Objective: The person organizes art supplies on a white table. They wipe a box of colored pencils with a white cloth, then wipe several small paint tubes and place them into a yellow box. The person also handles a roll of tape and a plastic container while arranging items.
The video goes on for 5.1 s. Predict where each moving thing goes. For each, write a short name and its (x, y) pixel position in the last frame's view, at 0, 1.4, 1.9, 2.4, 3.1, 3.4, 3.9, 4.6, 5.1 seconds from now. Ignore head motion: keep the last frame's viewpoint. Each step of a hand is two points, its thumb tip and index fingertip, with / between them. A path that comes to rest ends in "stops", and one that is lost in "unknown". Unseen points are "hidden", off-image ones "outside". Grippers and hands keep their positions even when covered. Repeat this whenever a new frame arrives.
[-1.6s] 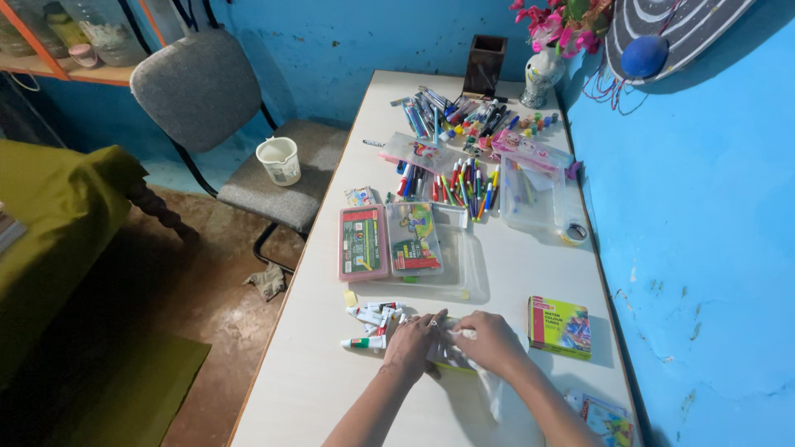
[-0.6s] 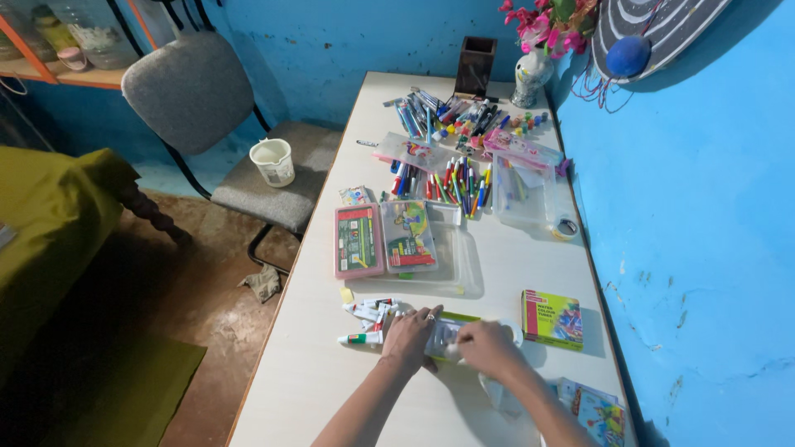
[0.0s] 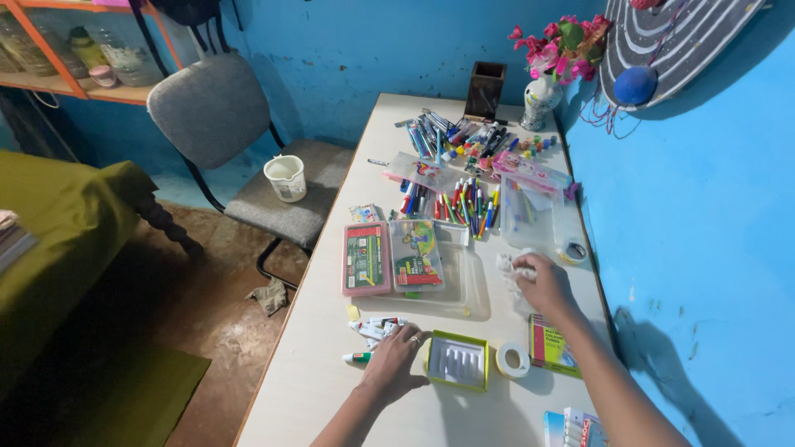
crumpled white cloth: (513, 277) hidden hidden hidden hidden hidden (519, 308) stops
white cloth with pink stain: (270, 297) (270, 297) (270, 297) (270, 297) (298, 268) (315, 309) (318, 315) (460, 395) (383, 348)
green paint tube: (359, 358) (359, 358) (359, 358) (359, 358) (359, 358) (359, 358) (359, 358) (373, 376) (399, 351)
left hand: (425, 383)/(430, 331) (285, 310)/(289, 299) (292, 300)/(296, 290) (334, 321)/(343, 311) (360, 357)/(325, 252) (333, 326)/(348, 299) (352, 319)/(352, 330) (367, 392)/(370, 370) (395, 330)/(400, 316)
right hand: (516, 276)/(518, 264) (381, 296)/(380, 292) (417, 296)/(417, 293) (423, 324)/(425, 295) (438, 287)/(434, 280) (423, 266)/(422, 274) (380, 326)/(385, 312) (524, 358)/(512, 348) (409, 348)/(414, 310)

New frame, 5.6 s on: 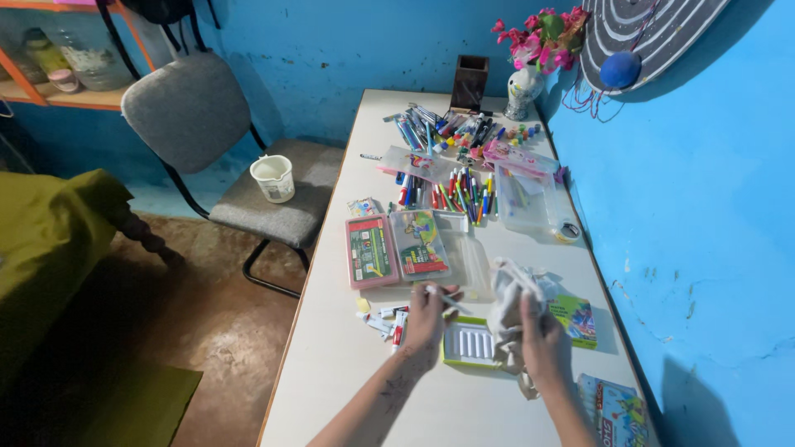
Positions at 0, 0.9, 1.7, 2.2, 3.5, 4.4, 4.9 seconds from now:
white cloth with pink stain: (512, 313) (466, 323) (483, 276) (508, 371) (508, 371) (498, 397) (487, 328)
green paint tube: (450, 302) hidden hidden (457, 329) (454, 338) stops
blue paint tube: hidden hidden hidden hidden hidden (419, 329) (458, 299)
left hand: (438, 285)/(442, 286) (465, 367)/(446, 328) (491, 317)/(501, 321) (457, 317)/(469, 312) (451, 371)/(454, 313) (423, 340)/(408, 323) (471, 317)/(462, 312)
right hand: (524, 301)/(517, 310) (472, 350)/(474, 345) (488, 291)/(496, 283) (469, 346)/(466, 344) (458, 351)/(465, 350) (493, 373)/(497, 363) (498, 297)/(485, 302)

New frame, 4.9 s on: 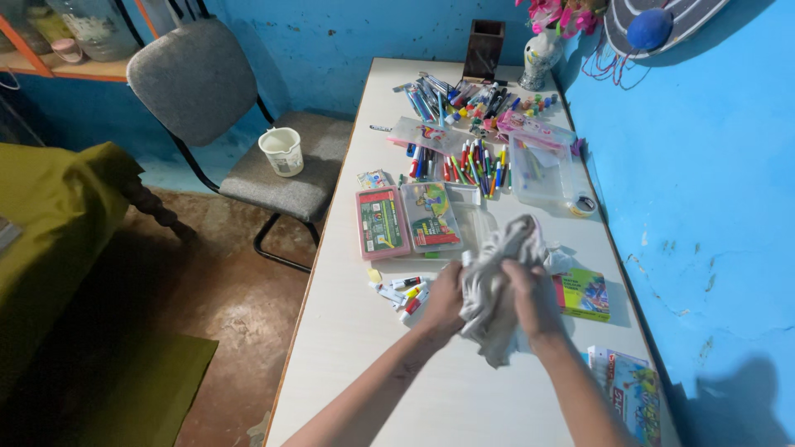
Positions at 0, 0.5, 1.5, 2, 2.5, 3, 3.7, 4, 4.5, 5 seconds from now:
white cloth with pink stain: (497, 288) (505, 240) (485, 415) (485, 415) (485, 415) (485, 415) (485, 415) (485, 415) (480, 333) (471, 316)
blue paint tube: (466, 263) (470, 232) (491, 289) (470, 304) (467, 312) stops
red paint tube: (412, 305) (412, 305) (412, 305) (412, 305) (412, 305) (412, 305) (412, 305) (412, 305) (412, 305) (443, 276)
left hand: (478, 282)/(469, 277) (471, 239)/(472, 238) (480, 301)/(487, 287) (462, 317)/(453, 280) (458, 318)/(464, 284) (456, 320)/(466, 283) (452, 315)/(461, 292) (453, 319)/(455, 308) (404, 285)/(410, 278) (415, 296)/(415, 294)
right hand: (507, 260)/(493, 266) (524, 203)/(512, 215) (495, 292)/(492, 296) (471, 307)/(479, 305) (466, 307)/(473, 311) (471, 320)/(474, 310) (471, 314)/(477, 311) (472, 386)/(481, 369) (478, 285)/(472, 297) (483, 258)/(472, 266)

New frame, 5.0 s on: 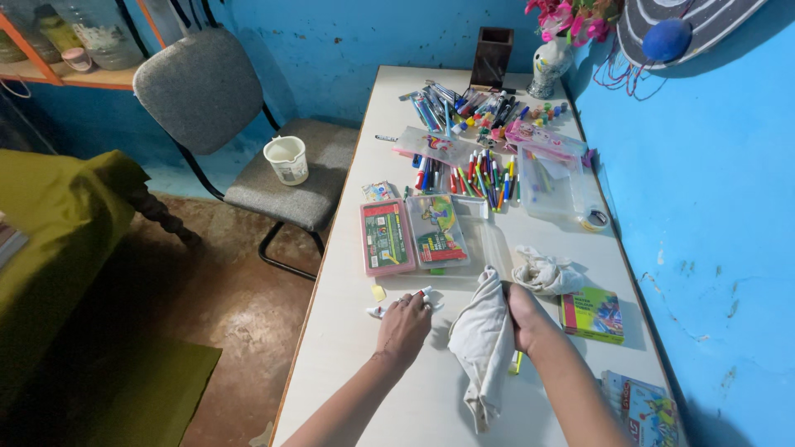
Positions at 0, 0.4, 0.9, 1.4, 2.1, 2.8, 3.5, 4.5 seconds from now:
white cloth with pink stain: (482, 341) (504, 270) (508, 249) (528, 250) (424, 408) (424, 408) (424, 408) (454, 384)
open yellow paint box tray: (513, 358) (513, 358) (513, 358) (513, 358) (488, 344) stops
red paint tube: (452, 299) (482, 274) hidden hidden (445, 315) (492, 339) (486, 343) hidden
left hand: (424, 319)/(424, 316) (492, 282)/(500, 262) (500, 265)/(469, 227) (496, 252)/(503, 254) (438, 302)/(451, 282) (469, 352)/(482, 320) (473, 367)/(481, 316) (388, 320)/(398, 302)
right hand: (495, 281)/(484, 290) (519, 248)/(513, 258) (492, 243)/(512, 241) (509, 234)/(517, 233) (467, 324)/(470, 337) (494, 340)/(501, 340) (486, 338)/(491, 338) (456, 335)/(445, 338)

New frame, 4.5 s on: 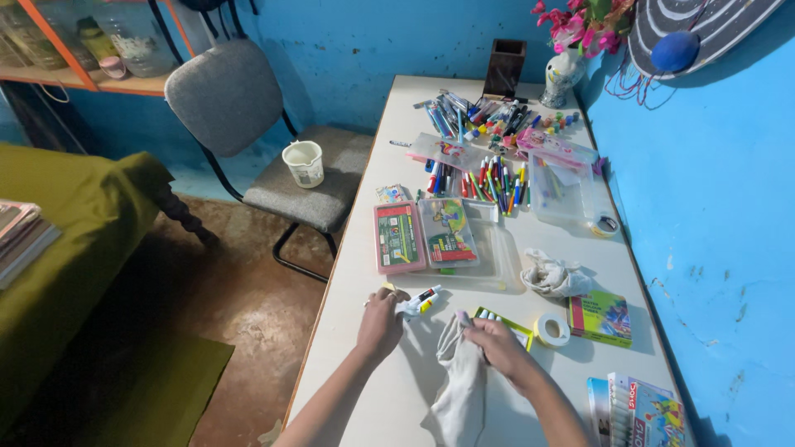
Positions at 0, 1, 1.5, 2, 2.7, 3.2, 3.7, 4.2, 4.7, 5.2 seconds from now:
white cloth with pink stain: (461, 379) (452, 301) (457, 313) (459, 284) (424, 384) (424, 384) (424, 384) (424, 384) (439, 377) (481, 225)
open yellow paint box tray: (507, 330) (507, 330) (507, 330) (507, 330) (507, 330) (491, 334) stops
white paint tube: (379, 302) hidden hidden hidden (443, 310) (509, 335) (505, 352) (506, 344) stops
yellow paint tube: (424, 305) (424, 305) (424, 305) (424, 305) (424, 305) (424, 305) (424, 305) (424, 296) (425, 289) (448, 265)
left hand: (397, 317)/(407, 300) (447, 271)/(468, 273) (448, 302)/(459, 297) (453, 285)/(457, 286) (431, 300)/(445, 299) (476, 327)/(490, 307) (478, 366)/(492, 323) (444, 333)/(448, 311) (422, 303)/(408, 271) (471, 270)/(485, 253)
right hand: (464, 334)/(453, 336) (456, 274)/(480, 278) (473, 271)/(504, 277) (482, 245)/(488, 228) (447, 341)/(444, 332) (509, 354)/(511, 355) (509, 366)/(514, 363) (495, 345)/(509, 358) (436, 356)/(438, 344) (478, 234)/(487, 228)

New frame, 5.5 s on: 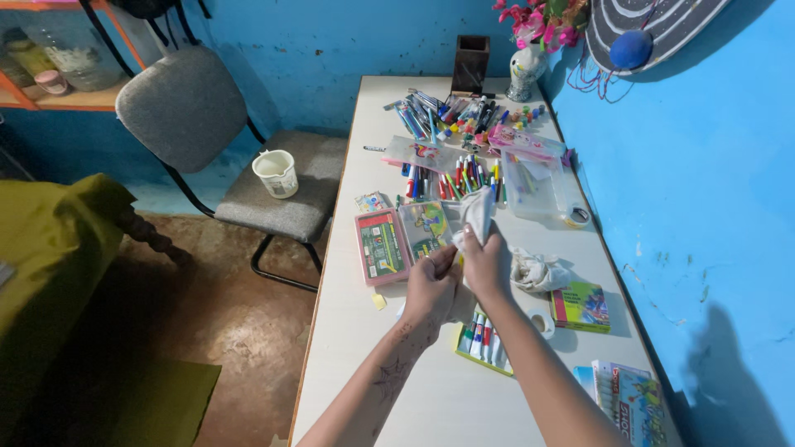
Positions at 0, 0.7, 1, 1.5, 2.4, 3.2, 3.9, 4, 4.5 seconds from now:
white cloth with pink stain: (478, 223) (466, 314) (385, 372) (385, 372) (385, 372) (397, 342) (449, 220) (446, 239) (414, 350)
yellow paint tube: (457, 257) (425, 275) (450, 266) (512, 337) (501, 343) stops
black paint tube: (409, 304) (409, 304) (409, 304) (409, 304) (409, 304) (409, 283) (414, 263) (414, 260) (418, 243)
left hand: (456, 264)/(462, 247) (426, 278)/(433, 262) (451, 274)/(440, 263) (470, 363)/(472, 308) (461, 357)/(466, 306) (397, 289)/(399, 284) (458, 250)/(455, 242) (459, 259)/(464, 250) (409, 249)/(411, 242)
right hand: (466, 228)/(473, 224) (462, 257)/(457, 282) (464, 264)/(456, 274) (505, 333)/(516, 333) (510, 336)/(509, 336) (430, 344)/(421, 327) (466, 229)/(470, 217) (466, 225)/(464, 235) (449, 289)/(438, 301)

